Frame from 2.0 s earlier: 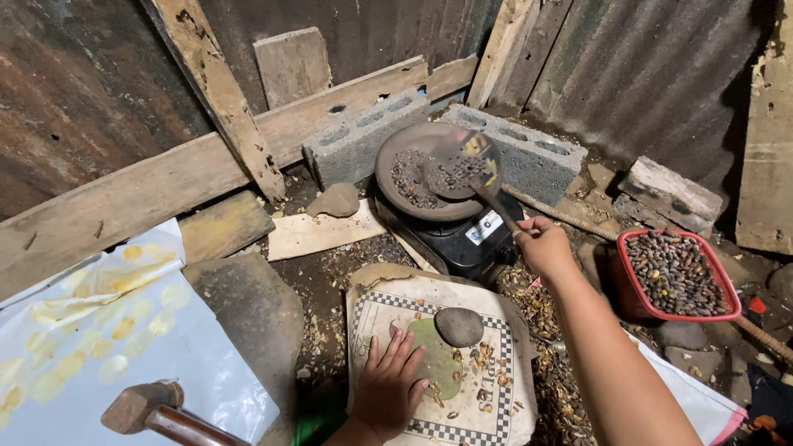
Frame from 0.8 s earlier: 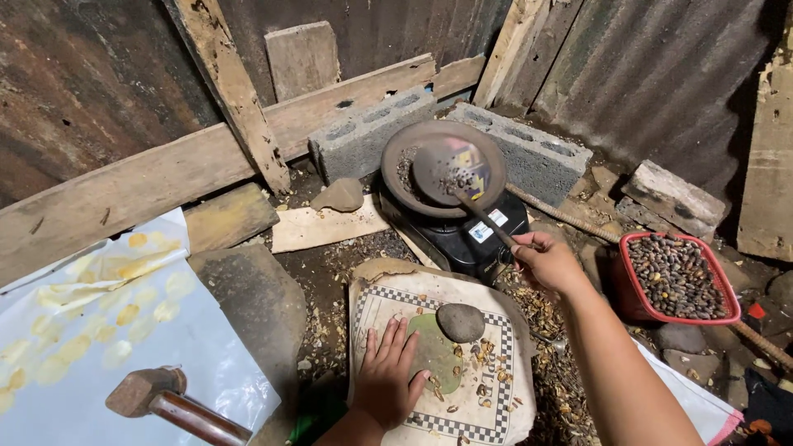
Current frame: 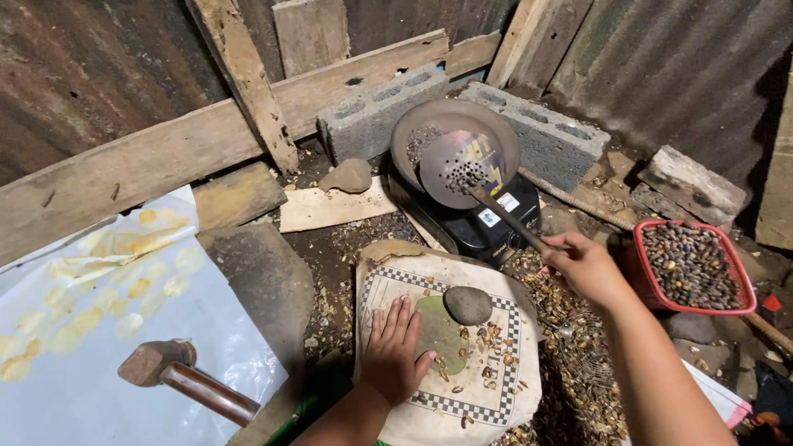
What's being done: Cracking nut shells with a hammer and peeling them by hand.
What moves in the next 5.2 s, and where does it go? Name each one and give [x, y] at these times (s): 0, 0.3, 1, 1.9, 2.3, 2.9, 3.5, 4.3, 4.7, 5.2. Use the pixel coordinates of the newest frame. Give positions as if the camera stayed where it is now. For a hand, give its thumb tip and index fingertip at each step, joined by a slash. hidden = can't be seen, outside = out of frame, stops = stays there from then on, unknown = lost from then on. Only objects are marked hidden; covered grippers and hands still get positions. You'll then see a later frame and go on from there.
perforated metal skimmer with wooden handle: [473, 188] [464, 268] [464, 168] stops
round grey pounding stone: [467, 305] [467, 305] [463, 291] [457, 302] [450, 312] [435, 318] [435, 305] [431, 305] [419, 304] [419, 298]
small bunch of roasted nuts: [463, 177] [439, 264] hidden hidden [416, 328] stops
left hand: [431, 352]/[416, 308] [440, 348]/[398, 288] [429, 333]/[428, 321] [418, 331]/[417, 312] [428, 325]/[425, 316] [407, 321]/[409, 309] [406, 327]/[409, 309] [398, 328]/[404, 311] [405, 326]/[397, 293] [409, 337]/[394, 299]
right hand: [546, 255]/[544, 248] [571, 323]/[568, 315] [450, 320]/[449, 290] [451, 306]/[460, 290] [446, 325]/[449, 296] [437, 335]/[437, 308] [428, 312]/[438, 288] [425, 311]/[434, 286] [415, 314]/[420, 285] [413, 307]/[422, 284]

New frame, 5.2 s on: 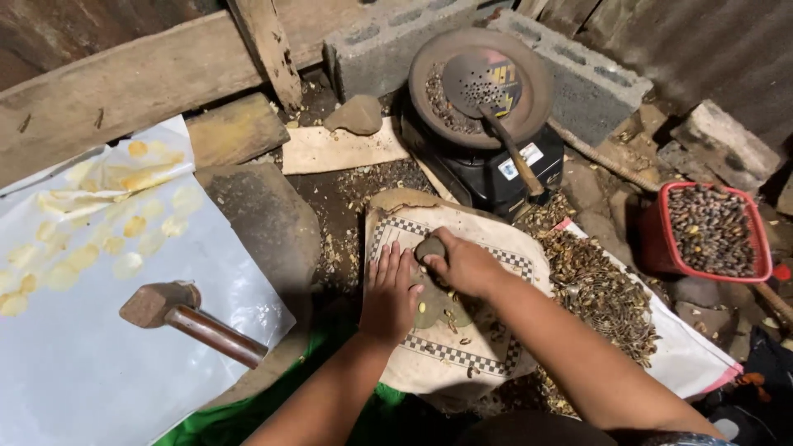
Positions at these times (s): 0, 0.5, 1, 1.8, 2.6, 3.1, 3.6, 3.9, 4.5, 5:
round grey pounding stone: [431, 250] [482, 262] [490, 257] [490, 257] [490, 257] [490, 257] [490, 257] [490, 257] hidden hidden
heavy hammer with brown handle: [183, 317] [183, 317] [183, 317] [183, 317] [157, 312] [144, 253] [129, 263] [148, 274] [129, 281] [153, 296]
small bunch of roasted nuts: [438, 284] [438, 284] [410, 283] [395, 300] hidden hidden hidden hidden hidden outside
left hand: [420, 289]/[407, 251] [416, 283]/[408, 253] [401, 269]/[410, 274] [401, 277]/[417, 277] [89, 282]/[100, 269] [118, 286]/[114, 283] [86, 319]/[82, 311] [94, 323]/[87, 308] [137, 308]/[123, 286] [99, 324]/[85, 317]
right hand: [427, 260]/[437, 236] [467, 281]/[474, 249] [453, 289]/[452, 283] [446, 285]/[449, 272] [151, 323]/[178, 299] [130, 264]/[169, 247] [116, 275]/[155, 265] [147, 290]/[177, 271] [110, 300]/[131, 279] [146, 303]/[177, 283]

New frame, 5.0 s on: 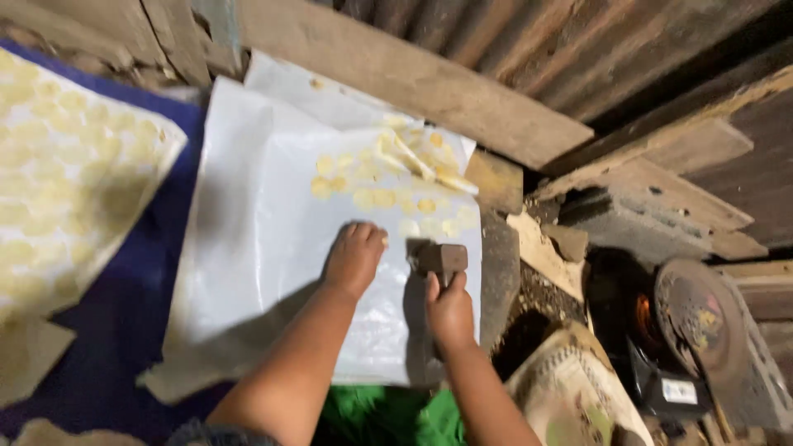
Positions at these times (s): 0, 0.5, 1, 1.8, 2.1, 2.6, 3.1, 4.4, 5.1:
heavy hammer with brown handle: [442, 273] [444, 232] [471, 231] [425, 235] [433, 220] [404, 212] [425, 194] [394, 213] [436, 296]
small bunch of roasted nuts: [384, 240] [380, 229] [374, 232] [363, 236] hidden hidden hidden hidden hidden
left hand: [386, 254]/[385, 242] [380, 237]/[379, 234] [379, 256]/[382, 248] [365, 238]/[363, 231] [374, 225]/[370, 223] [361, 241]/[359, 225] [365, 235]/[363, 229] [342, 230]/[342, 219] [341, 207]/[324, 180]
right hand: [438, 274]/[456, 275] [436, 243]/[454, 248] [452, 246]/[468, 237] [414, 242]/[435, 243] [427, 222]/[443, 227] [395, 214]/[412, 220] [404, 201]/[422, 212] [383, 220]/[406, 222] [488, 348]/[511, 331]

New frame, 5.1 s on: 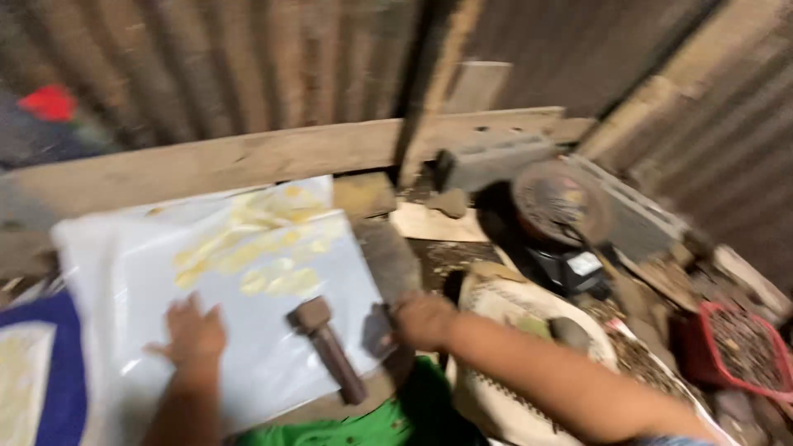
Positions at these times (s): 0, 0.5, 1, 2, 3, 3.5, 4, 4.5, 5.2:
perforated metal skimmer with wooden handle: [569, 219] [558, 224] [590, 223] [562, 229] [594, 219] [590, 224] [582, 227] [598, 231] [604, 231]
small bunch of roasted nuts: hidden hidden hidden hidden hidden [575, 205] [577, 211] [586, 216] [595, 221]
left hand: [216, 309]/[190, 295] [446, 334]/[453, 310] [489, 381]/[486, 365] [490, 384]/[481, 365] [491, 379]/[484, 362] [487, 382]/[480, 364] [489, 383]/[482, 363] [521, 395]/[507, 363] [544, 350]/[546, 336]
right hand: [385, 344]/[402, 317] [582, 262]/[575, 258] [626, 268]/[624, 255] [597, 267]/[586, 261] [615, 266]/[614, 256] [622, 277]/[614, 269] [613, 281]/[614, 280] [628, 286]/[630, 284] [634, 291]/[636, 290]

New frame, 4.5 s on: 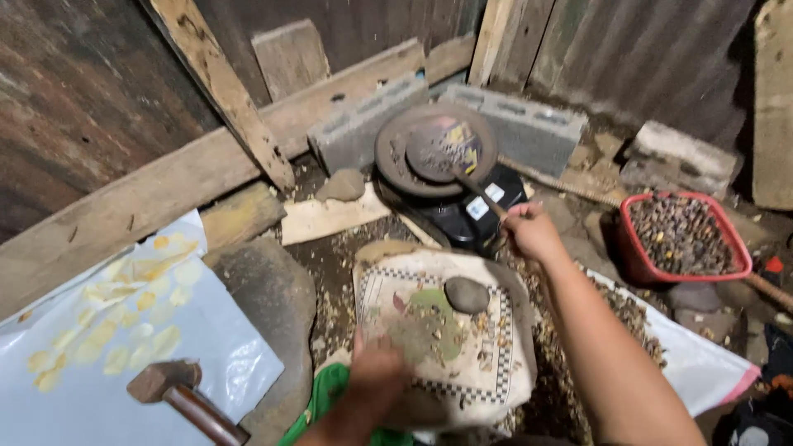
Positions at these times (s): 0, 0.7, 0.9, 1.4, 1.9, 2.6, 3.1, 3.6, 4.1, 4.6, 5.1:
perforated metal skimmer with wooden handle: [456, 170] [452, 170] [451, 174] [445, 182] [433, 265] [419, 165] stops
round grey pounding stone: [467, 295] [467, 295] [467, 295] [467, 295] [467, 295] [460, 297] [425, 301] [420, 303] [417, 302] [431, 299] [421, 293]
small bunch of roasted nuts: [440, 157] [449, 160] [445, 164] [440, 172] [429, 266] hidden hidden hidden hidden hidden hidden
left hand: [411, 379]/[397, 348] [419, 326]/[417, 311] [419, 327]/[417, 309] [419, 326]/[410, 301] [431, 315]/[379, 267] [415, 317]/[412, 305] [409, 315]/[407, 291] [407, 317]/[400, 297] [405, 313]/[397, 300] [413, 319]/[406, 303] [398, 315]/[395, 301]
right hand: [506, 218]/[509, 215] [508, 224]/[513, 221] [511, 227]/[516, 222] [517, 234]/[520, 230] [554, 306]/[560, 292] [454, 311]/[453, 274] [424, 306]/[423, 282] [419, 308]/[421, 282] [415, 312]/[414, 290] [429, 304]/[432, 279] [415, 304]/[423, 283]

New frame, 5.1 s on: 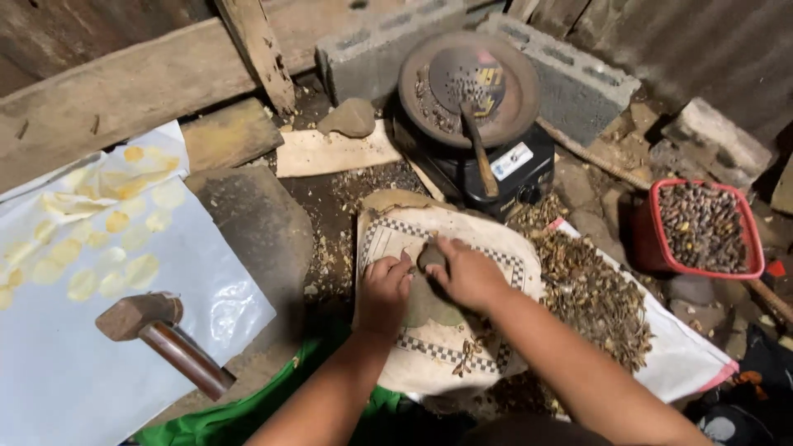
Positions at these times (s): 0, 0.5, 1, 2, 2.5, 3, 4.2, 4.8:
round grey pounding stone: [434, 258] [423, 261] [433, 274] [404, 266] [411, 257] [425, 240] stops
small bunch of roasted nuts: hidden hidden [410, 286] [410, 286] [410, 286] [410, 286] [399, 295] [403, 300]
left hand: [409, 279]/[409, 264] [402, 280]/[399, 258] [408, 277]/[408, 265] [400, 285]/[378, 253] [410, 294]/[386, 256] [395, 281]/[399, 267] [403, 276]/[407, 284] [422, 296]/[424, 299]
right hand: [430, 271]/[440, 248] [421, 277]/[419, 247] [429, 285]/[426, 257] [405, 273]/[406, 245] [410, 275]/[408, 250] [472, 277]/[465, 270] [463, 280]/[462, 278] [461, 252]/[463, 245]

